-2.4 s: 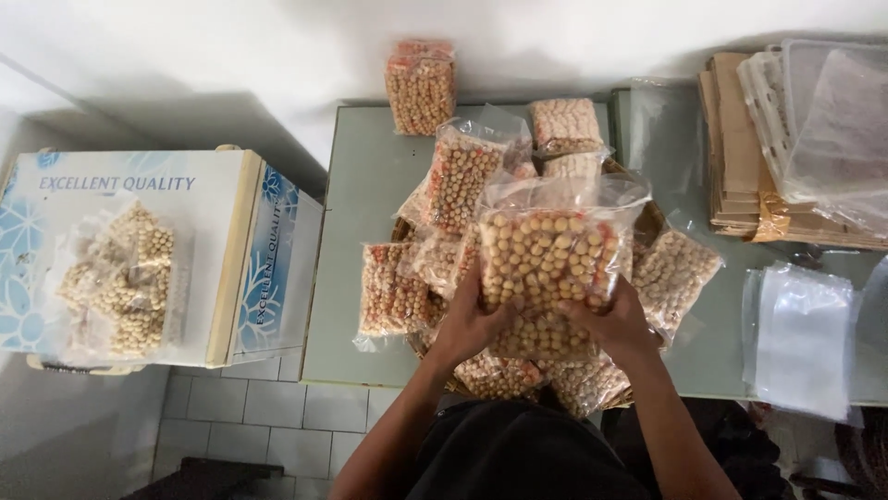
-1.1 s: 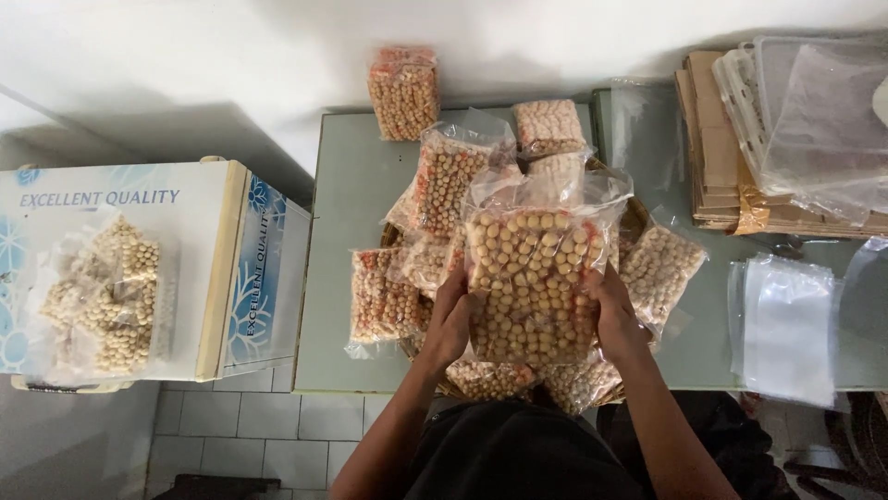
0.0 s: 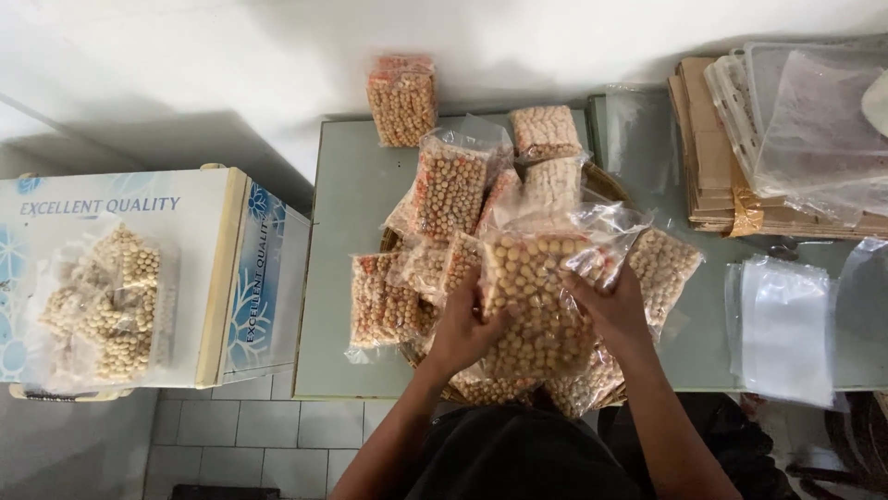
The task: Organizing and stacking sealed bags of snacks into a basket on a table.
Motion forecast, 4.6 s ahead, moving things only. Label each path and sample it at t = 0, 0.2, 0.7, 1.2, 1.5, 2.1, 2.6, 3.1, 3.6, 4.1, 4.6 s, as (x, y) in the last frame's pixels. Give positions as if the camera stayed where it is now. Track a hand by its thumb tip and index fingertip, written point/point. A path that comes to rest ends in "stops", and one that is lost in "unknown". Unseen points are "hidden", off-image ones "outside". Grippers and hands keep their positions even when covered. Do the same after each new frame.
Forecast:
clear bag of round beige snacks: (538, 299) (539, 303) (531, 306) (521, 313) (502, 310) (457, 299) (441, 286) (432, 279) (415, 269) (357, 179) (318, 82)
left hand: (518, 312)/(498, 262) (522, 314)/(495, 257) (521, 300)/(485, 259) (506, 304)/(487, 264) (468, 281)/(473, 264) (414, 267)/(431, 248) (395, 248)/(401, 236) (363, 238)/(380, 237) (383, 250)/(398, 233) (317, 249)/(316, 241) (360, 286)/(330, 268)
right hand: (558, 282)/(576, 257) (561, 289)/(578, 267) (542, 294)/(565, 267) (546, 273)/(566, 254) (531, 271)/(549, 260) (478, 254)/(497, 244) (452, 235)/(469, 233) (466, 237)/(477, 217) (426, 264)/(418, 213) (373, 170)/(381, 153) (329, 82)/(319, 63)

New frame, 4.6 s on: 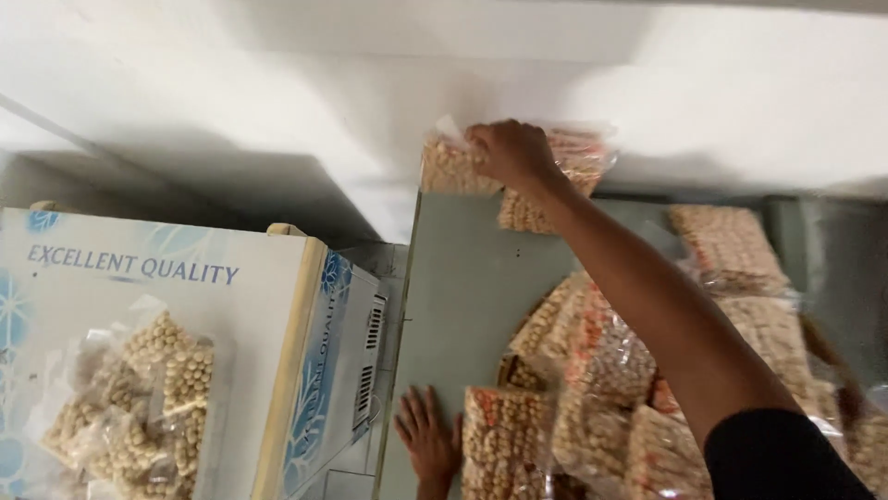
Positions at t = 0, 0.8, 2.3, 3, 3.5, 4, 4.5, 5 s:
clear bag of round beige snacks: (455, 161) (461, 169) (476, 178) stops
clear bag of beige and orange snacks: (669, 458) (669, 458) (669, 458) (688, 461) (717, 490) (732, 470) outside outside
left hand: (461, 417)/(426, 390) (460, 417)/(424, 389) (445, 402)/(429, 379) outside/(676, 493) outside outside outside outside
right hand: (480, 171)/(470, 144) (480, 159)/(464, 141) outside outside outside outside outside outside

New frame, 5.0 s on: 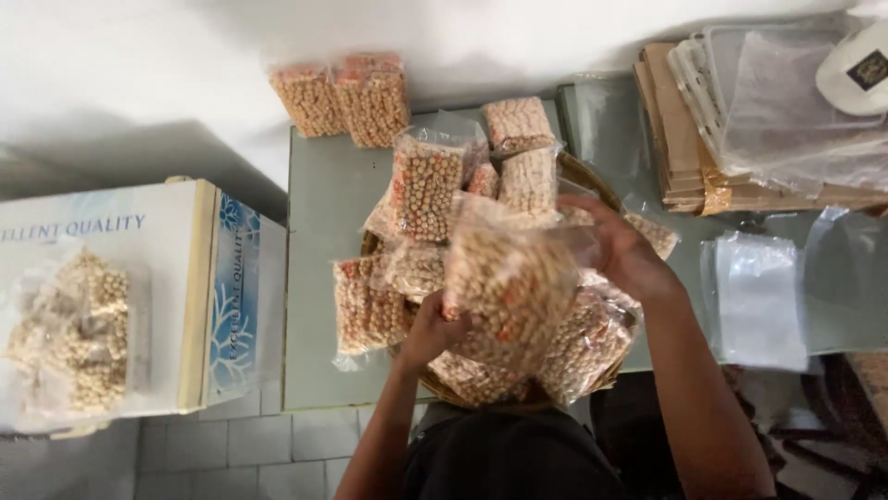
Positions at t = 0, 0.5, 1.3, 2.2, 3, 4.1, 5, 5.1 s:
clear bag of beige and orange snacks: (508, 289) (439, 264) (408, 273) (412, 274) (390, 260) (401, 269) stops
left hand: (489, 318)/(460, 311) (418, 298)/(404, 243) (368, 289)/(361, 250) (390, 292)/(375, 245) (385, 339)/(329, 244) (385, 331)/(333, 249) (381, 312)/(331, 259) (381, 314)/(333, 258)
right hand: (630, 245)/(558, 204) (464, 309)/(487, 260) (453, 338)/(464, 266) (411, 344)/(465, 250) (401, 339)/(464, 239) (431, 305)/(457, 248) (411, 316)/(445, 256) (412, 316)/(447, 256)

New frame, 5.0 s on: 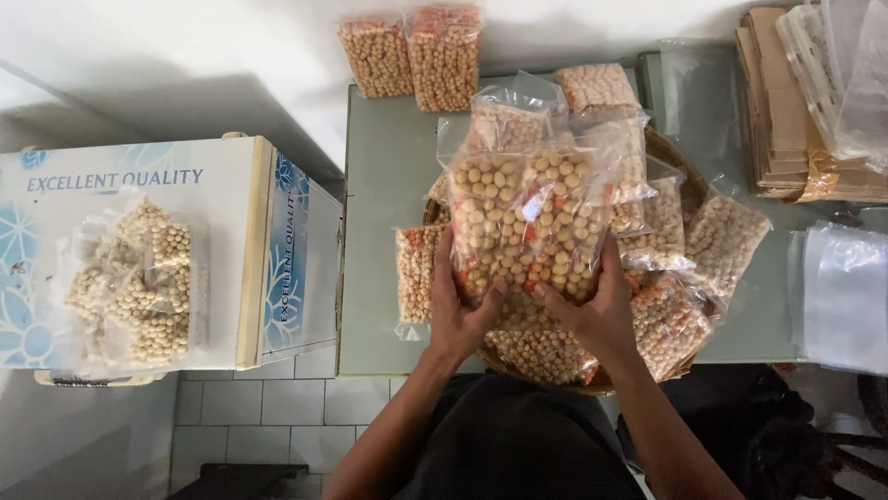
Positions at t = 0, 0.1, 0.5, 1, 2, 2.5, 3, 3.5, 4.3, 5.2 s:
clear bag of beige and orange snacks: (527, 233) (527, 233) (526, 237) (543, 256) (535, 267) (535, 269) (535, 272) (535, 274) (414, 234) (355, 65)
left hand: (502, 281)/(446, 220) (504, 283)/(449, 220) (477, 283)/(449, 221) (493, 299)/(469, 229) (531, 273)/(457, 230) (500, 264)/(460, 229) (477, 263)/(461, 230) (521, 312)/(486, 249) (424, 252)/(402, 213) (380, 253)/(343, 249)
right hand: (537, 287)/(577, 224) (539, 287)/(578, 224) (542, 287)/(577, 227) (588, 244)/(598, 227) (546, 276)/(559, 246) (550, 281)/(562, 251) (552, 282)/(559, 261) (582, 259)/(586, 291) (468, 240)/(442, 214) (364, 67)/(352, 55)

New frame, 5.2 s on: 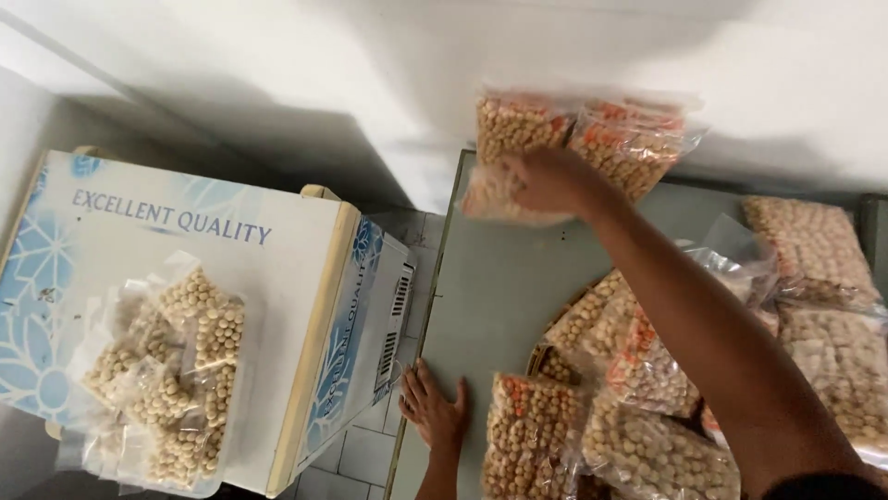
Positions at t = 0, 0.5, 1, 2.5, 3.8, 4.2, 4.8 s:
clear bag of beige and orange snacks: (511, 192) (505, 152) (498, 152) (590, 268) stops
clear bag of beige and orange snacks: (533, 437) (533, 437) (533, 437) (538, 445) outside outside outside
left hand: (460, 379)/(417, 361) (461, 379)/(418, 361) (460, 378)/(418, 361) (524, 463)/(487, 430) outside outside outside
right hand: (521, 192)/(503, 164) (516, 129)/(496, 109) (526, 132)/(466, 98) outside outside outside outside

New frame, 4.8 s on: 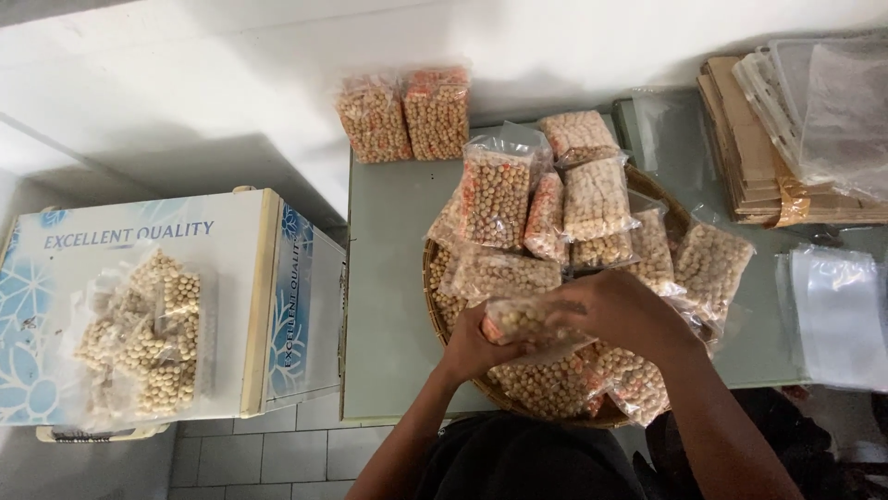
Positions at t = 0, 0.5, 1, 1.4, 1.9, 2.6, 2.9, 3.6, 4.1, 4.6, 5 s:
clear bag of beige and orange snacks: (534, 324) (517, 294) (532, 293) (530, 296) (529, 300) (536, 301) (532, 300) (533, 296) (536, 299) (519, 303) (488, 281)
left hand: (524, 346)/(523, 307) (514, 305)/(498, 276) (511, 324)/(500, 259) (509, 312)/(499, 263) (511, 314)/(498, 260) (520, 319)/(503, 258) (519, 306)/(500, 264) (498, 290)/(498, 257) (493, 288)/(502, 256) (488, 284)/(480, 302) (427, 242)/(456, 250)
right hand: (562, 314)/(547, 298) (564, 294)/(583, 239) (554, 299)/(560, 271) (586, 280)/(566, 276) (569, 284)/(571, 281) (558, 299)/(565, 277) (550, 296)/(558, 275) (555, 295)/(561, 274) (591, 254)/(582, 255) (556, 273)/(560, 267) (538, 301)/(516, 275)

